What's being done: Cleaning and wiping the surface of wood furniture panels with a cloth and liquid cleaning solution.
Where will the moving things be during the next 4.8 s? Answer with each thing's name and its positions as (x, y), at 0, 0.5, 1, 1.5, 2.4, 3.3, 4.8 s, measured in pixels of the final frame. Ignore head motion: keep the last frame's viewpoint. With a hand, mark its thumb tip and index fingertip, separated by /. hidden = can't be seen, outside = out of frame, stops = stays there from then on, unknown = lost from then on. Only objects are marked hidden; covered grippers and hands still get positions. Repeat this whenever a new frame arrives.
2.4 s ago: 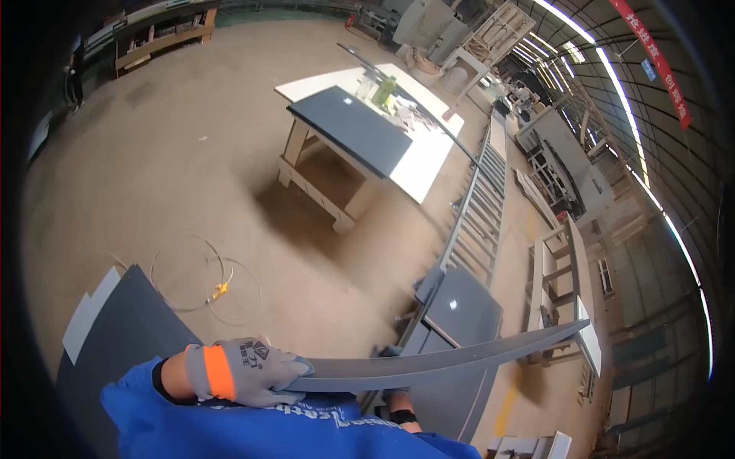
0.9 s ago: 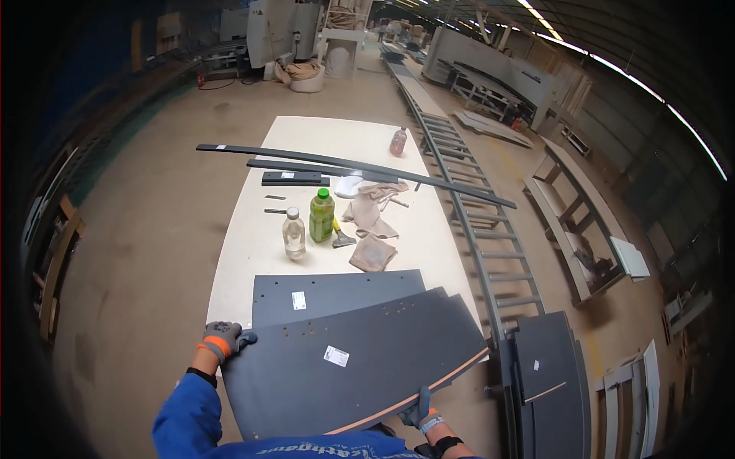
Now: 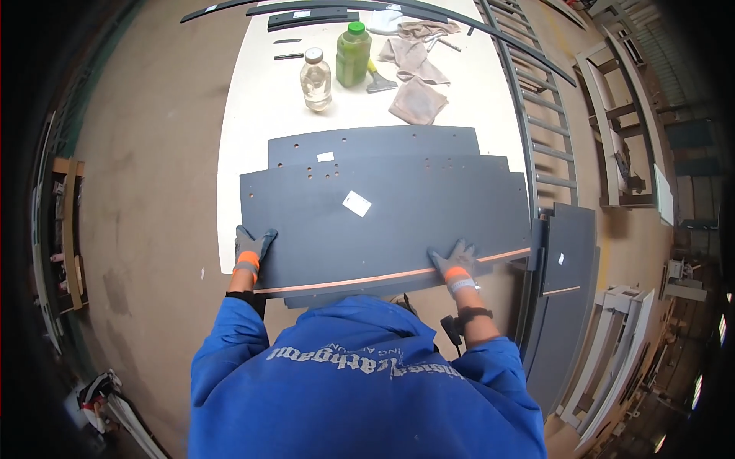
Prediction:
long dark gray grooved panel: (385, 220) (401, 217) (504, 207) stops
square dark gray grooved panel: (570, 250) (570, 250) (570, 250) (570, 250) (570, 250) (562, 257) (476, 284)
left hand: (272, 233)/(247, 229) (295, 221)/(262, 202) (446, 299)/(448, 277) (501, 305)/(496, 287) (556, 243)/(550, 216) (537, 213)/(529, 207) (456, 367)/(448, 379)
right hand: (431, 252)/(464, 239) (479, 259)/(473, 254) (444, 398)/(435, 393) (426, 383)/(423, 383) (524, 318)/(512, 322) (548, 300)/(533, 306) (538, 234)/(523, 236)

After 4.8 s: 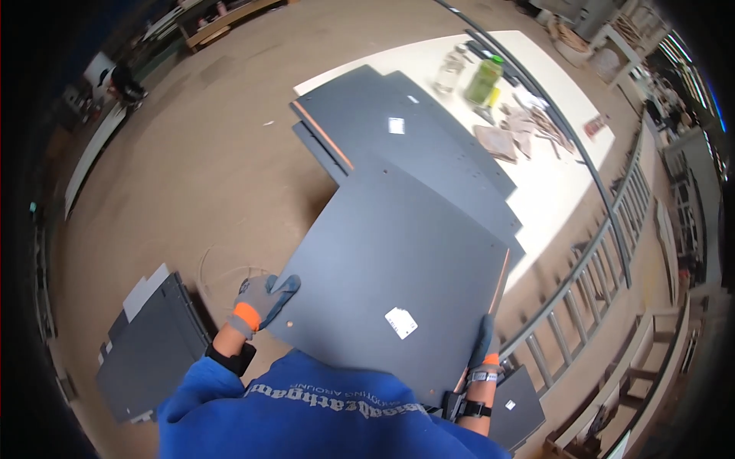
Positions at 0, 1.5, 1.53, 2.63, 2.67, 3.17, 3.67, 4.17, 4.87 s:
square dark gray grooved panel: (396, 281) (418, 166) (419, 167) (421, 178) stops
folded beige wiping cloth: (495, 142) (495, 142) (495, 142) (435, 48) (425, 48) (349, 118) (335, 60) (320, 65) (308, 47)
left hand: (297, 282)/(277, 298) (452, 117)/(447, 109) (465, 119)/(457, 111) (421, 40)/(448, 49) (413, 41)/(441, 49) (345, 99)/(354, 92) (330, 76)/(341, 77) (315, 49)/(320, 55) (301, 34)/(317, 38)
right hand: (490, 317)/(475, 315) (402, 187)/(434, 185) (400, 187)/(432, 186) (406, 173)/(435, 179) (407, 170)/(434, 177) (392, 132)/(371, 112) (326, 70)/(327, 71) (338, 74)/(334, 75) (334, 47)/(328, 46)

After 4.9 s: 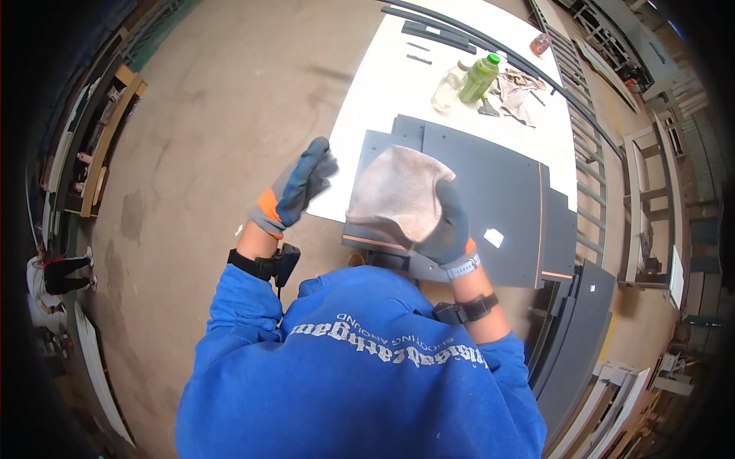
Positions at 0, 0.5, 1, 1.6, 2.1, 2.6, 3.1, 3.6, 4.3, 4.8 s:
folded beige wiping cloth: (397, 195) (403, 196) (425, 197) (477, 189) (458, 211) (468, 205) (456, 194) (454, 222) (462, 247) (462, 241)
clear bottle with white cap: (449, 88) (449, 88) (449, 88) (449, 88) (443, 87) (443, 78) (443, 139) (460, 207) (423, 215) (425, 244)
left hand: (335, 165)/(346, 150) (407, 180)/(413, 167) (413, 170)/(412, 162) (436, 127)/(409, 109) (454, 104)/(428, 80) (447, 86)/(428, 73) (441, 177)/(428, 134) (442, 241)/(445, 170) (381, 222)/(416, 176) (379, 237)/(423, 199)
right hand: (443, 182)/(403, 169) (445, 187)/(405, 185) (464, 191)/(426, 179) (499, 194)/(477, 179) (480, 206)/(462, 203) (493, 202)/(469, 201) (479, 190)/(446, 183) (454, 214)/(429, 199) (487, 253)/(465, 222) (473, 256)/(461, 228)

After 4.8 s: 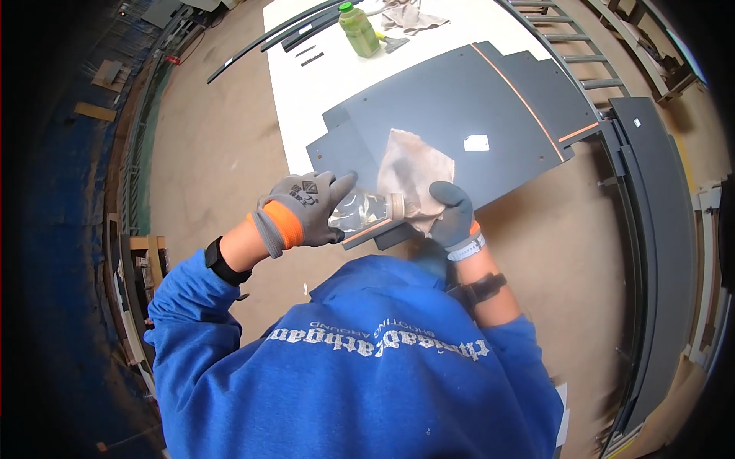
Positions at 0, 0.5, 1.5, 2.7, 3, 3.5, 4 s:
folded beige wiping cloth: (416, 178) (407, 172) (427, 126) (496, 63) (546, 129) (493, 67) (486, 63)
clear bottle with white cap: (362, 212) (336, 174) (342, 97) (373, 41) stops
left hand: (334, 233)/(347, 174) (314, 209)/(317, 143) (358, 116)/(335, 91) (438, 128)/(416, 101) stops
right hand: (436, 183)/(409, 166) (438, 178)/(408, 160) (449, 120)/(432, 115) (478, 72)/(485, 62) (524, 137)/(530, 119) (479, 78)/(482, 64) (483, 84)/(487, 67)

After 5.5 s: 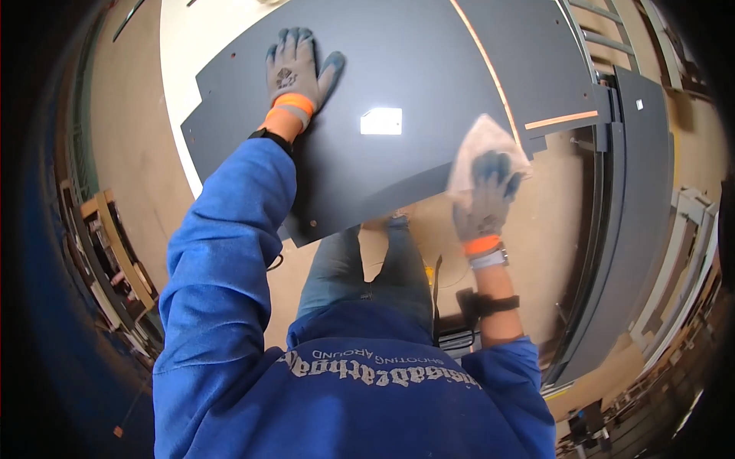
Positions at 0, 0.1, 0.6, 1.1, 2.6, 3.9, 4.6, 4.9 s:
square dark gray grooved panel: (373, 98) (373, 96) (370, 104) (381, 86) (375, 87) (389, 101) (390, 95) (399, 118)
folded beige wiping cloth: (487, 155) (478, 161) (424, 176) (315, 239) (277, 202) (245, 41) outside (268, 45)
left hand: (334, 58)/(304, 31) (337, 58)/(306, 32) (287, 97)/(282, 77) (282, 239)/(289, 228) (320, 235)/(323, 220) (320, 231)/(340, 224) (313, 234)/(326, 239) (311, 239)/(327, 251)
right hand: (447, 191)/(459, 172) (438, 192)/(447, 164) (385, 224)/(402, 191) (312, 271)/(311, 239) (295, 225)/(280, 204) (256, 61)/(244, 46) outside (276, 63)/(272, 37)

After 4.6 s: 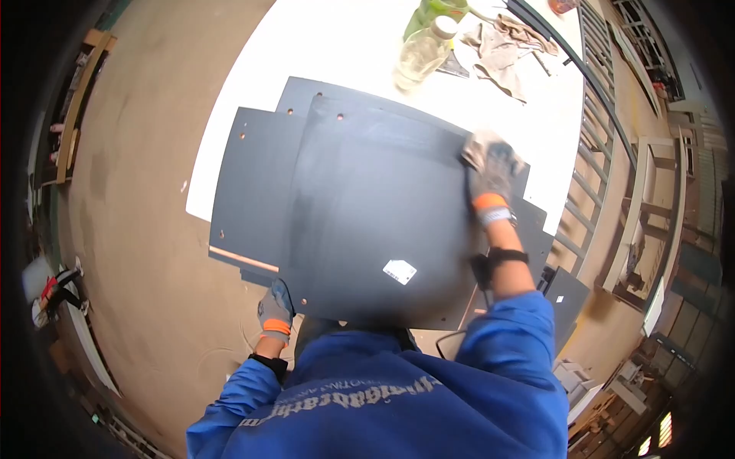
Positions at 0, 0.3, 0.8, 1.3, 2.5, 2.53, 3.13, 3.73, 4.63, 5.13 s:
square dark gray grooved panel: (390, 207) (386, 222) (381, 221) (382, 217) (396, 209) (387, 204) (385, 221) (376, 213) (382, 210) (391, 215)
folded beige wiping cloth: (491, 153) (365, 125) (479, 158) (489, 192) (368, 290) (333, 289) (288, 266) (357, 98) (375, 114) (280, 168)
left hand: (276, 285)/(279, 290) (270, 286)/(273, 298) (267, 282)/(269, 296) (268, 275)/(271, 290) (268, 258)/(273, 265) (266, 260)/(267, 261) (301, 299)/(301, 282) (300, 289)/(289, 289) (294, 288)/(290, 298) (289, 284)/(287, 291)
right hand: (458, 152)/(472, 135) (358, 148)/(372, 120) (463, 184)/(480, 157) (506, 216)/(495, 209) (347, 315)/(367, 292) (316, 317)/(332, 291) (294, 293)/(288, 262) (348, 109)/(358, 86) (365, 123)/(372, 92) (287, 187)/(278, 171)

